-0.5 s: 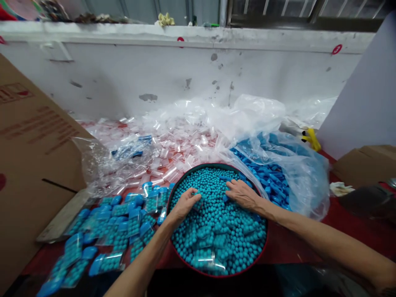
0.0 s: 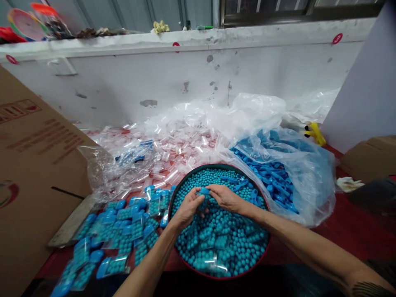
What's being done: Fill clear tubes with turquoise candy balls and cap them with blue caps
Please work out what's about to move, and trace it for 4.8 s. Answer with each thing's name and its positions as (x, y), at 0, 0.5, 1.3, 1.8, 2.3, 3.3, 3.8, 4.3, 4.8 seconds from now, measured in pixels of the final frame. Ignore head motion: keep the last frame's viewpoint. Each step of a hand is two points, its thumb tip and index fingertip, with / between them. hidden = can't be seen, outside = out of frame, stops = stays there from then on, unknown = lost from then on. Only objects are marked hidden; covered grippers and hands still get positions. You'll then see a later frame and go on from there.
clear tube of turquoise candy balls: (202, 204) (204, 205) (203, 205) (201, 204) (154, 212) hidden hidden hidden hidden
blue cap: (204, 192) (204, 193) (203, 192) (199, 189) (155, 202) hidden hidden hidden hidden
left hand: (206, 196)/(206, 192) (208, 197)/(207, 189) (211, 195)/(203, 183) (206, 191)/(205, 186) (162, 205)/(162, 198) (202, 200)/(202, 198) (203, 198)/(202, 193) (201, 194)/(202, 189) (206, 199)/(205, 191)
right hand: (210, 192)/(204, 193) (211, 195)/(208, 196) (210, 190)/(205, 182) (198, 218)/(194, 185) (195, 233)/(189, 211) (220, 188)/(220, 190) (220, 189)/(217, 191) (208, 190)/(208, 191) (209, 192)/(208, 185)

